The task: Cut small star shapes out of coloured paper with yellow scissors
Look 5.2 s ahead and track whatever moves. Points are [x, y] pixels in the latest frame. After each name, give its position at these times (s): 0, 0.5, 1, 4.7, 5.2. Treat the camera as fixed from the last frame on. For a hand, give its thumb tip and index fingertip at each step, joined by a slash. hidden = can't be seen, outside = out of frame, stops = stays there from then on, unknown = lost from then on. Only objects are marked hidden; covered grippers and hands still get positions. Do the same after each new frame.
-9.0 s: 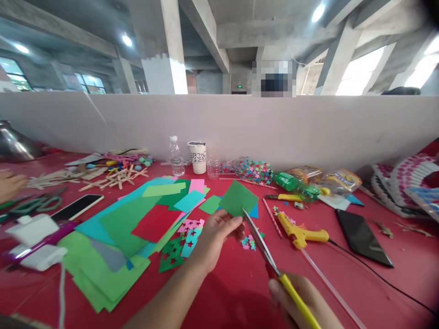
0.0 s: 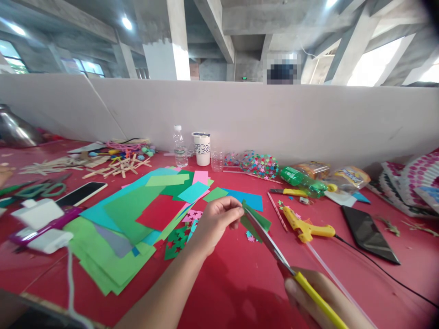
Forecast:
yellow-handled scissors: hidden hidden [292, 269] [279, 266] [272, 258]
dark green paper square: [256, 222] [260, 220] [259, 221] [257, 221] [232, 206]
left hand: [243, 209]/[243, 214] [247, 210]/[243, 218] [246, 209]/[243, 215] [245, 214]/[243, 220] [225, 208]/[220, 212]

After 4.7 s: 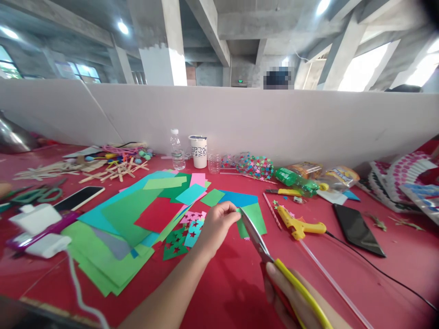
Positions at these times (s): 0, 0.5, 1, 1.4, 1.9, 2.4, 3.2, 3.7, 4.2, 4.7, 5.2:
yellow-handled scissors: [272, 261] [265, 254] [270, 246] [266, 251] [266, 248] [267, 262] [305, 289] outside outside outside outside
dark green paper square: [252, 220] [228, 205] [237, 248] [236, 248] [241, 256] [237, 287] [244, 306] [233, 303] stops
small green paper cutout: hidden hidden hidden hidden hidden hidden [273, 311] [227, 263] [206, 268] [199, 276] [198, 280]
left hand: [240, 213]/[238, 220] [221, 208]/[216, 212] [219, 259]/[217, 261] [221, 260]/[223, 258] [210, 254]/[208, 253] [248, 289]/[246, 295] [275, 325]/[272, 322] [226, 274]/[227, 276] [198, 276]/[200, 293] [201, 286]/[199, 308] [202, 292]/[197, 315]
right hand: [268, 262]/[267, 294] [251, 257]/[261, 278] [250, 249]/[250, 268] [249, 254]/[249, 266] [250, 259]/[252, 272] [253, 271]/[260, 289] [281, 314]/[287, 328] outside outside unknown

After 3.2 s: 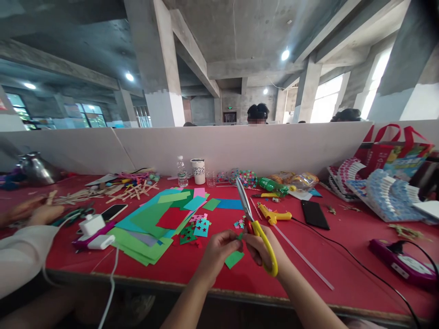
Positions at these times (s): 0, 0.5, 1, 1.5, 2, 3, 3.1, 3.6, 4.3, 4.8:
yellow-handled scissors: [254, 226] [246, 235] [242, 249] [241, 250] [242, 251] [242, 251] [241, 251] [241, 249] [240, 251] [235, 254]
small green paper cutout: [241, 237] [218, 214] [209, 211] [207, 213] [206, 213] [206, 214] [206, 215] stops
left hand: [241, 240]/[241, 243] [217, 217]/[219, 220] [206, 214]/[208, 221] [208, 215]/[208, 224] [208, 216]/[207, 225] [207, 217]/[210, 223] stops
right hand: [244, 237]/[247, 242] [239, 240]/[246, 255] [234, 254]/[243, 269] [232, 255]/[242, 272] [233, 252]/[241, 271] [229, 254]/[242, 270] [229, 254]/[241, 269] [229, 251]/[242, 269] [231, 254]/[242, 269] [226, 254]/[233, 275]

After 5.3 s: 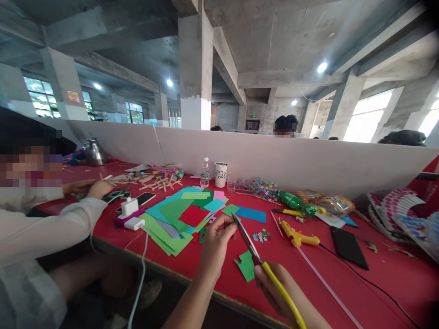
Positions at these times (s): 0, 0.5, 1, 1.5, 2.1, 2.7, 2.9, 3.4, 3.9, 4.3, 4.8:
yellow-handled scissors: [263, 265] [258, 260] [271, 246] [272, 229] [262, 244] [271, 235] [269, 236] [269, 238] [277, 237] stops
dark green paper square: [246, 266] [246, 266] [246, 266] [249, 261] [251, 263] [257, 234] [253, 232] [255, 234] [259, 234] [258, 235] [258, 230]
small green paper cutout: [235, 221] [234, 221] [255, 255] hidden hidden hidden hidden hidden hidden hidden hidden
left hand: [236, 223]/[237, 229] [234, 223]/[234, 228] [256, 251]/[254, 257] [247, 244]/[248, 249] [246, 272]/[248, 250] [256, 241]/[256, 224] [255, 239]/[255, 229] [258, 240]/[260, 236] [255, 235]/[257, 238] [255, 240]/[256, 236] [259, 234]/[259, 234]
right hand: [255, 263]/[259, 284] [250, 256]/[255, 276] [258, 252]/[263, 272] [264, 233]/[265, 239] [258, 248]/[261, 254] [263, 237]/[264, 244] [262, 234]/[264, 242] [263, 235]/[267, 245] [266, 233]/[264, 236] [266, 232]/[263, 240] [264, 232]/[263, 241]

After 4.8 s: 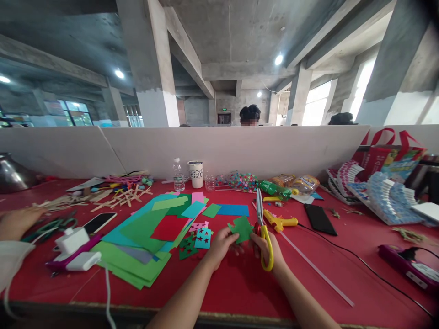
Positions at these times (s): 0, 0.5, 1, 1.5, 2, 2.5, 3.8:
yellow-handled scissors: [263, 229] [255, 242] [252, 249] [252, 248] [254, 250] [250, 252] [238, 248]
dark green paper square: [242, 229] [217, 213] [225, 215] [224, 215] [227, 219] [226, 222] [223, 225]
left hand: [243, 234]/[244, 233] [223, 219]/[222, 223] [227, 223]/[226, 227] [227, 224]/[227, 227] [226, 226]/[226, 232] [224, 223]/[225, 230] [221, 224]/[218, 230]
right hand: [249, 229]/[248, 239] [246, 250]/[260, 259] [243, 256]/[257, 268] [243, 250]/[255, 269] [243, 253]/[258, 272] [241, 255]/[254, 275] [236, 255]/[247, 269]

